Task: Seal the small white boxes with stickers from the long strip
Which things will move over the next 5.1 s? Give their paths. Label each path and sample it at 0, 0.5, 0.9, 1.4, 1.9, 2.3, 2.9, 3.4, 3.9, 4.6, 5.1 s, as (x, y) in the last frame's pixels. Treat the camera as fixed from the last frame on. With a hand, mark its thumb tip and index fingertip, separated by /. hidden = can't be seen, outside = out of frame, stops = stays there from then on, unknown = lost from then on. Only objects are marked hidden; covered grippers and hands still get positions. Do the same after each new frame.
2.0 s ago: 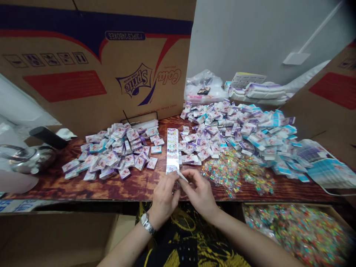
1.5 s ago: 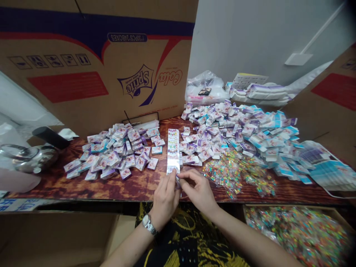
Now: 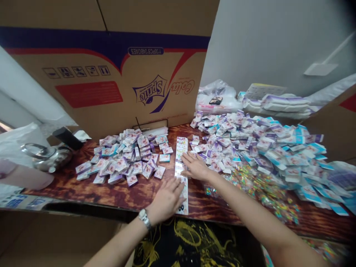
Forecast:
colorful sticker strip: (181, 173) (181, 173) (168, 205) (180, 192) (179, 196) (182, 194) (181, 189) (212, 191) (202, 205) (201, 197) (195, 195)
small white and purple box: hidden hidden hidden hidden hidden (200, 172) (200, 172) (202, 171) (180, 183) (178, 188) (185, 196)
left hand: (184, 196)/(186, 182) (186, 201)/(188, 190) (170, 176)/(180, 181) (184, 193)/(187, 195) (179, 190)/(185, 188) (181, 197)/(182, 188) (186, 192)/(184, 188) (205, 191)/(211, 173) (183, 189)/(181, 173) (181, 194)/(180, 179) (186, 204)/(190, 188)
right hand: (182, 172)/(181, 158) (183, 165)/(180, 163) (187, 219)/(175, 220) (192, 185)/(183, 179) (185, 201)/(179, 201) (184, 195)/(185, 195) (218, 171)/(218, 174) (216, 187)/(216, 188) (205, 204)/(205, 205) (203, 198)/(205, 199) (203, 200)/(193, 199)

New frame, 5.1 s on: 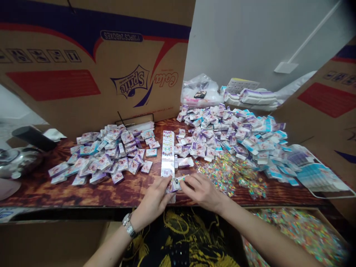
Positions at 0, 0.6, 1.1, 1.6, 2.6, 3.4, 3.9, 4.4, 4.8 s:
small white and purple box: (171, 186) (176, 184) (177, 182) (179, 184) (175, 179) (123, 141) hidden hidden hidden
colorful sticker strip: (168, 161) (168, 161) (168, 161) (168, 161) (168, 161) (168, 161) (168, 161) (167, 164) (160, 192)
left hand: (172, 193)/(175, 177) (173, 191)/(178, 176) (172, 189)/(176, 174) (175, 192)/(181, 179) (173, 187)/(172, 169) (127, 146)/(118, 130) (174, 190)/(176, 178) (169, 182)/(174, 177) (161, 170)/(169, 173)
right hand: (187, 187)/(178, 187) (182, 180)/(181, 175) (182, 186)/(178, 182) (182, 182)/(180, 175) (181, 186)/(176, 175) (173, 163)/(170, 150) (168, 162)/(166, 150) (172, 156)/(167, 154) (177, 204)/(165, 204)

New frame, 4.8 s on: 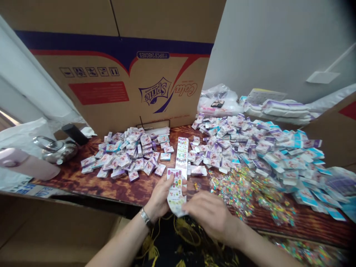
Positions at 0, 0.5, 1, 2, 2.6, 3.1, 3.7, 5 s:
colorful sticker strip: (176, 193) (183, 183) (183, 189) (189, 184) (194, 184) (197, 183) (192, 188) hidden
small white and purple box: (199, 171) (199, 171) (199, 171) (197, 170) (191, 175) (180, 179) (181, 190) (187, 187)
left hand: (176, 173)/(183, 178) (187, 187)/(189, 187) (182, 183)/(186, 184) (188, 193)/(191, 187) (188, 183)/(187, 166) (178, 186)/(178, 171) (182, 198)/(184, 182) (181, 195)/(188, 181)
right hand: (190, 209)/(179, 206) (193, 184)/(184, 177) (189, 194)/(182, 191) (199, 171)/(200, 173) (209, 178)/(208, 180) (198, 186)/(200, 187) (196, 193)/(192, 192) (189, 186)/(191, 181)

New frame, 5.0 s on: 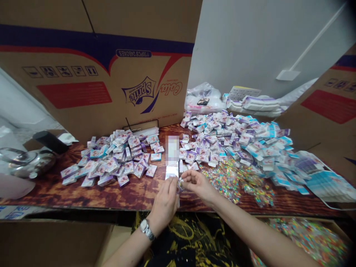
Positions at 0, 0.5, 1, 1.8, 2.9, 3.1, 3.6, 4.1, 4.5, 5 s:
colorful sticker strip: (172, 163) (172, 163) (172, 163) (172, 163) (172, 163) (172, 163) (172, 163) (172, 163) (172, 163) (167, 171)
left hand: (173, 193)/(179, 178) (174, 192)/(179, 178) (176, 192)/(180, 182) (175, 191)/(176, 176) (173, 189)/(173, 173) (173, 190)/(170, 174) (137, 142)/(128, 125) (174, 194)/(176, 184) (174, 194)/(176, 184) (168, 180)/(178, 184)
right hand: (180, 183)/(182, 178) (182, 184)/(180, 178) (185, 183)/(182, 179) (179, 182)/(177, 178) (180, 184)/(176, 174) (178, 190)/(172, 178) (176, 163)/(173, 153) (171, 170)/(170, 159) (172, 166)/(170, 158) (178, 163)/(174, 161)

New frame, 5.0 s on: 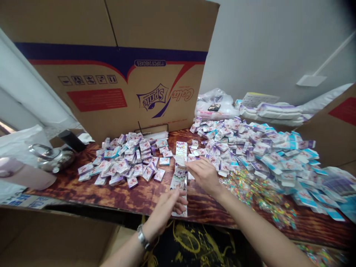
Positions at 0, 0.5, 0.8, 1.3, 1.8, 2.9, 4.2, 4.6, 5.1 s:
colorful sticker strip: (179, 179) (184, 194) (186, 191) (183, 192) (181, 192) (180, 193) (217, 197) (208, 201) (203, 202)
small white and purple box: hidden hidden hidden hidden hidden hidden hidden (194, 185) (183, 199)
left hand: (177, 188)/(187, 193) (177, 185)/(189, 189) (192, 202)/(194, 199) (186, 198)/(186, 188) (192, 206)/(190, 195) (183, 192)/(183, 185) (199, 182)/(205, 179) (193, 184)/(197, 173) (180, 186)/(187, 184)
right hand: (188, 171)/(184, 168) (194, 186)/(187, 180) (190, 178)/(184, 173) (193, 180)/(187, 176) (188, 181)/(181, 177) (186, 198)/(182, 199) (220, 194)/(221, 196) (212, 201)/(210, 202) (205, 200)/(207, 200)

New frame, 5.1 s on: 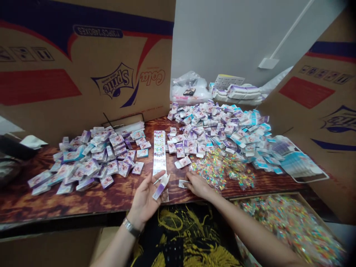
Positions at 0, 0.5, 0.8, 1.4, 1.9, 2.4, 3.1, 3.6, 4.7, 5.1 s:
colorful sticker strip: (183, 184) (180, 168) (169, 184) (170, 183) hidden hidden hidden hidden hidden hidden
small white and purple box: (160, 188) (164, 191) (160, 189) (163, 189) (167, 182) (166, 181) (168, 180) (164, 182) (128, 169) hidden
small clear packet of colorful pieces: hidden (184, 170) (173, 182) hidden hidden hidden hidden hidden hidden hidden
left hand: (156, 176)/(164, 172) (169, 198)/(169, 180) (167, 198)/(165, 179) (170, 196)/(169, 179) (161, 189)/(167, 173) (162, 187)/(166, 173) (164, 189)/(169, 177) (163, 187)/(163, 172) (129, 166)/(122, 151) (147, 171)/(148, 157)
right hand: (184, 182)/(187, 182) (187, 172)/(182, 166) (183, 187)/(173, 183) (178, 191)/(168, 188) (172, 178)/(172, 174) (171, 181)/(168, 179) (170, 180)/(170, 168) (168, 179)/(166, 175) (162, 181)/(158, 166) (162, 160)/(160, 149)

